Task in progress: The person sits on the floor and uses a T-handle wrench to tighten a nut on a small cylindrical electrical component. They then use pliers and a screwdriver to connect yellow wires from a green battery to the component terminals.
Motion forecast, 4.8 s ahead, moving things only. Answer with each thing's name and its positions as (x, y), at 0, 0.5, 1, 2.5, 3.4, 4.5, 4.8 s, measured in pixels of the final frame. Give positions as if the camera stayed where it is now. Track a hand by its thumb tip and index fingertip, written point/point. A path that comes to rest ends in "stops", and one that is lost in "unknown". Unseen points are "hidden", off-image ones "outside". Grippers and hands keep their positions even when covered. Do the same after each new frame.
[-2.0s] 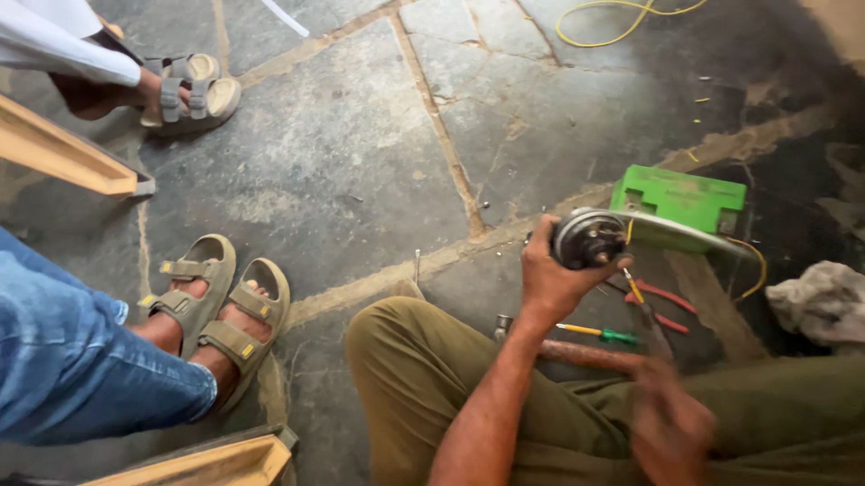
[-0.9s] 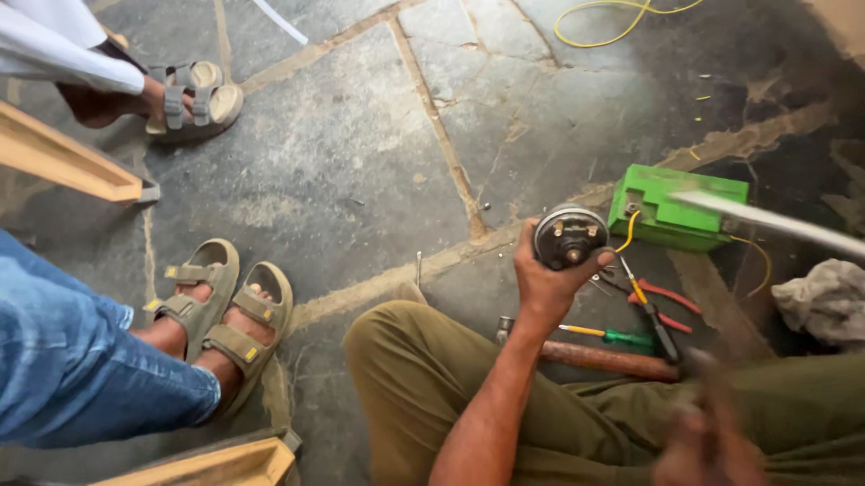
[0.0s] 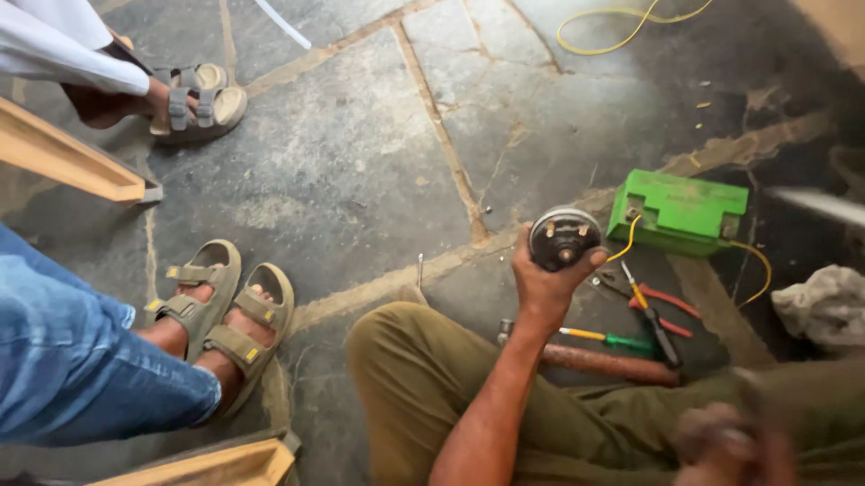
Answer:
metal T-handle wrench: (791, 290) (804, 339) (656, 277) (683, 278) (643, 268) (575, 265) (733, 294)
left hand: (599, 254)/(565, 231) (592, 255)/(562, 232) (536, 244)/(551, 226) (612, 248)/(555, 225) (509, 234)/(551, 215) (533, 230)/(539, 224) (541, 230)/(548, 221)
right hand: (658, 393)/(664, 365) (661, 387)/(668, 356) (651, 380)/(654, 351) (674, 393)/(686, 366) (644, 371)/(652, 343) (608, 351)/(614, 316) (644, 362)/(654, 326)

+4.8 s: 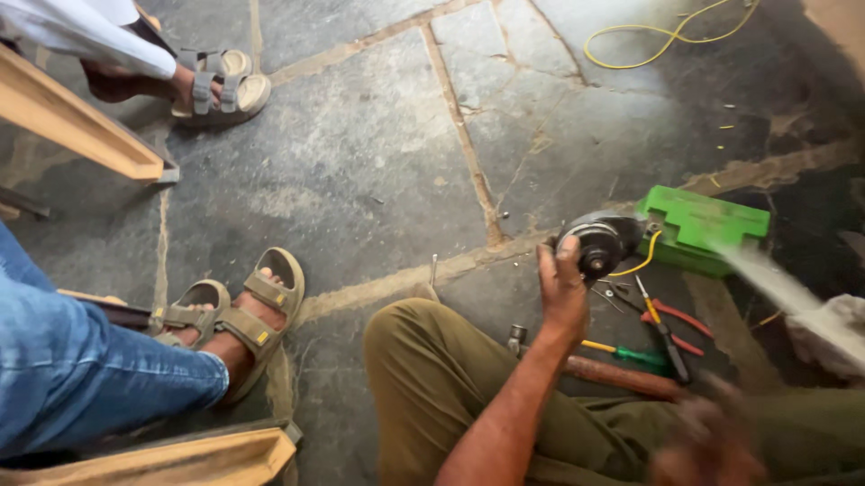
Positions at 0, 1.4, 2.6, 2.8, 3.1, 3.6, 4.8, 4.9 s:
round black horn unit: (600, 244) (577, 246) (592, 251) (593, 249) (596, 250) (593, 250) (571, 250) (576, 248)
metal T-handle wrench: (757, 324) (613, 280) (737, 311) (731, 337) (798, 322) (832, 332) (723, 295) (802, 317)
left hand: (564, 241)/(570, 233) (539, 245)/(563, 235) (552, 227)/(591, 228) (553, 226)/(592, 228) (552, 228)/(595, 235) (544, 230)/(589, 232) (525, 232)/(578, 226) (526, 232)/(579, 225)
right hand: (657, 384)/(671, 349) (629, 392)/(635, 368) (670, 398)/(676, 365) (651, 395)/(657, 366) (671, 409)/(676, 375) (678, 394)/(683, 368) (680, 396)/(689, 368) (687, 403)/(698, 375)

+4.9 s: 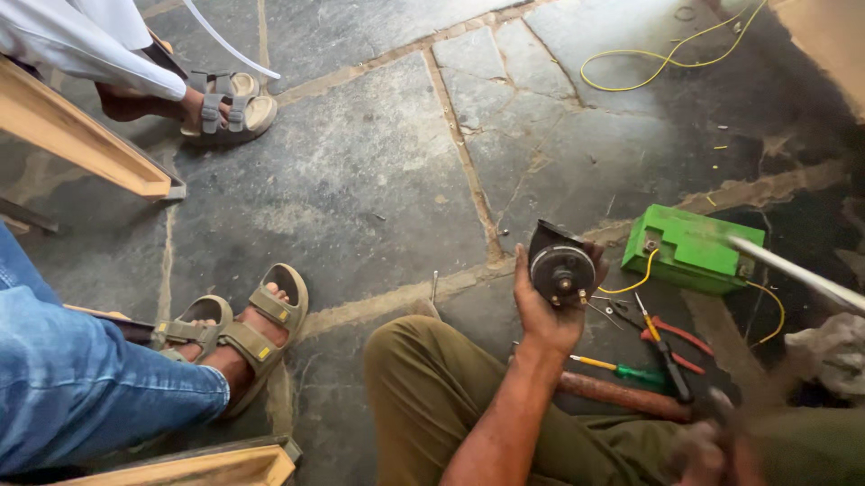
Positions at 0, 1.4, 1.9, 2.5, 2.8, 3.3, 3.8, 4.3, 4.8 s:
round black horn unit: (561, 267) (544, 222) (588, 269) (608, 293) (604, 300) (599, 302) (588, 314) (596, 319) (600, 321)
metal T-handle wrench: (770, 331) (592, 345) stops
short yellow battery wire: (642, 281) (642, 281) (682, 264) (706, 219) (705, 233) (701, 236) (692, 293) (704, 285) (707, 278)
short yellow battery wire: (781, 305) (781, 305) (781, 305) (781, 305) (781, 305) (781, 305) (721, 322) (704, 300) (713, 305)
left hand: (512, 253)/(562, 245) (529, 241)/(524, 212) (585, 274)/(581, 252) (593, 285)/(605, 258) (598, 270)/(613, 268) (603, 271)/(606, 271) (600, 287)/(595, 282) (605, 290)/(600, 286) (608, 292)/(603, 288)
right hand: (675, 418)/(685, 389) (599, 355)/(586, 324) (651, 297)/(653, 282) (667, 270)/(667, 249) (641, 280)/(641, 264) (647, 294)/(652, 268) (707, 339)/(724, 337) (651, 318)/(654, 313) (651, 316)/(645, 308)

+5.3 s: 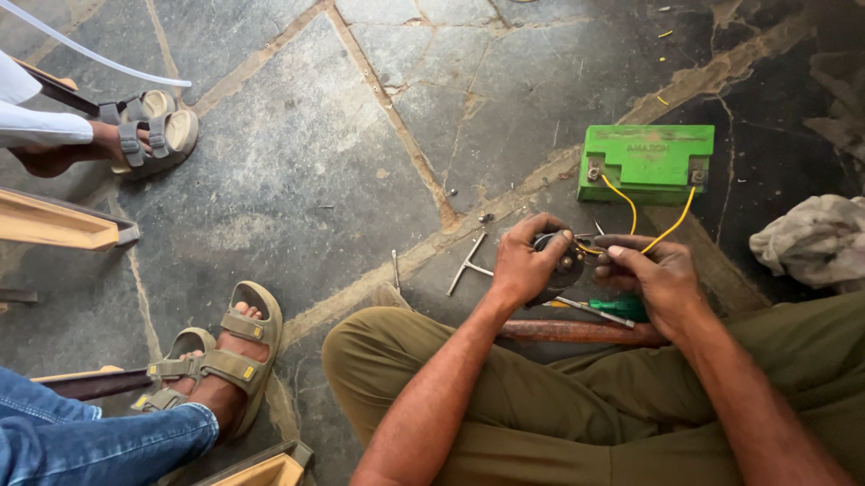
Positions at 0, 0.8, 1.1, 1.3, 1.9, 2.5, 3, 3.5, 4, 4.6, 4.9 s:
round black horn unit: (562, 263) (559, 256) (557, 255) (557, 257) (566, 256) (555, 254) (554, 255) (557, 254) (555, 255) (553, 250) (488, 222)
short yellow battery wire: (634, 220) (622, 243) (610, 242) (611, 243) (643, 227) (629, 216) (628, 215) (630, 216) (629, 215) (628, 217) (584, 225)
short yellow battery wire: (676, 224) (669, 177) (654, 172) (654, 170) (714, 236) (666, 226) (666, 227) (668, 225) (667, 225) (671, 227) (654, 227)
left hand: (566, 235)/(561, 228) (568, 239)/(562, 231) (567, 239)/(562, 231) (568, 238)/(563, 231) (560, 226)/(553, 219) (558, 228)/(554, 223) (558, 229)/(553, 223) (561, 229)/(555, 225) (560, 230)/(555, 225) (549, 223)/(544, 217) (465, 188)/(467, 189)
right hand: (614, 252)/(601, 244) (624, 179)/(624, 173) (610, 175)/(611, 171) (612, 174)/(614, 171) (645, 243)/(639, 234) (607, 248)/(598, 239) (605, 252)/(594, 244) (607, 252)/(595, 243) (606, 253)/(593, 245) (609, 258)/(593, 254) (571, 288)/(585, 272)

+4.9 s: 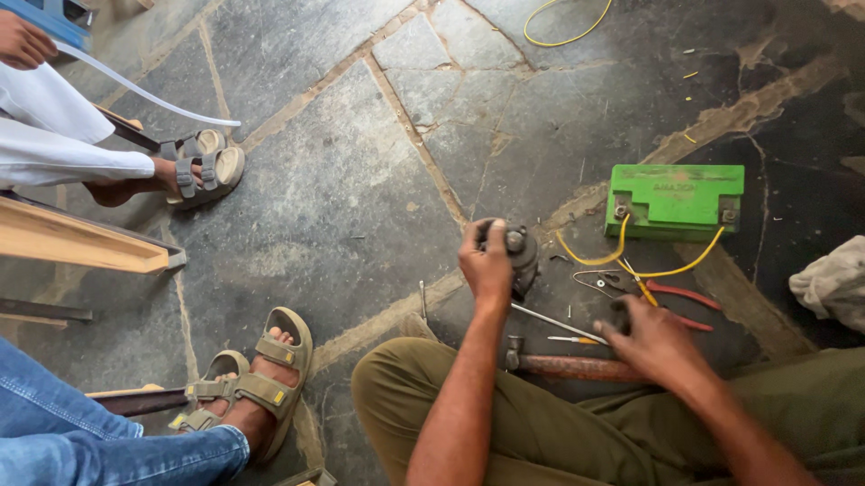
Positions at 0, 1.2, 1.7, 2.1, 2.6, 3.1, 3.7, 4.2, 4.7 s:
round black horn unit: (516, 254) (551, 262) (548, 256) (547, 255) (548, 260) stops
green and yellow screwdriver: (584, 340) (584, 326) (578, 302) (576, 307) (580, 312) (573, 306) (582, 308) (611, 329) (611, 329)
short yellow battery wire: (607, 259) (607, 259) (607, 259) (607, 259) (607, 259) (607, 259) (607, 259) (607, 259) (645, 255)
left hand: (493, 221)/(495, 221) (566, 291)/(550, 236) (556, 285)/(539, 229) (551, 281)/(543, 229) (552, 282)/(554, 232) (552, 289)/(556, 241) (551, 285)/(554, 242) (549, 295)/(552, 242) (566, 263)/(562, 245)
right hand: (601, 322)/(616, 306) (624, 340)/(617, 322) (602, 335)/(596, 298) (598, 336)/(593, 300) (606, 323)/(597, 314) (609, 345)/(593, 307) (600, 335)/(599, 311) (598, 291)/(621, 266) (632, 269)/(632, 272)

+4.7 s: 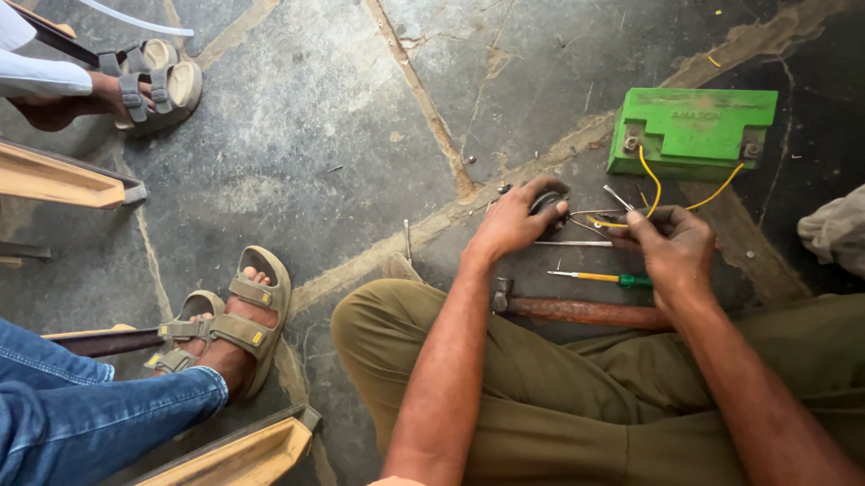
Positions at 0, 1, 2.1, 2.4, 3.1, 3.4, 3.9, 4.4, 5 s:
round black horn unit: (549, 208) (553, 202) (575, 229) (550, 196) (552, 202) (552, 202) (554, 211) stops
green and yellow screwdriver: (611, 278) (611, 278) (611, 278) (611, 278) (605, 247) (587, 246) (591, 261) stops
short yellow battery wire: (657, 197) (637, 202) (665, 185) (635, 205) stops
short yellow battery wire: (716, 193) (741, 187) (721, 199) (724, 213) (706, 210) stops
left hand: (566, 207)/(562, 188) (569, 202)/(563, 191) (589, 207)/(584, 203) (570, 189)/(563, 184) (562, 233)/(557, 172) (557, 229)/(561, 176) (557, 231)/(567, 184) (555, 235)/(567, 185) (554, 239)/(566, 186)
right hand: (635, 214)/(635, 217) (665, 241)/(679, 229) (627, 236)/(630, 227) (635, 269)/(633, 257) (625, 280)/(616, 244) (606, 282)/(594, 247) (606, 275)/(604, 244) (607, 266)/(613, 263) (603, 272)/(609, 264)

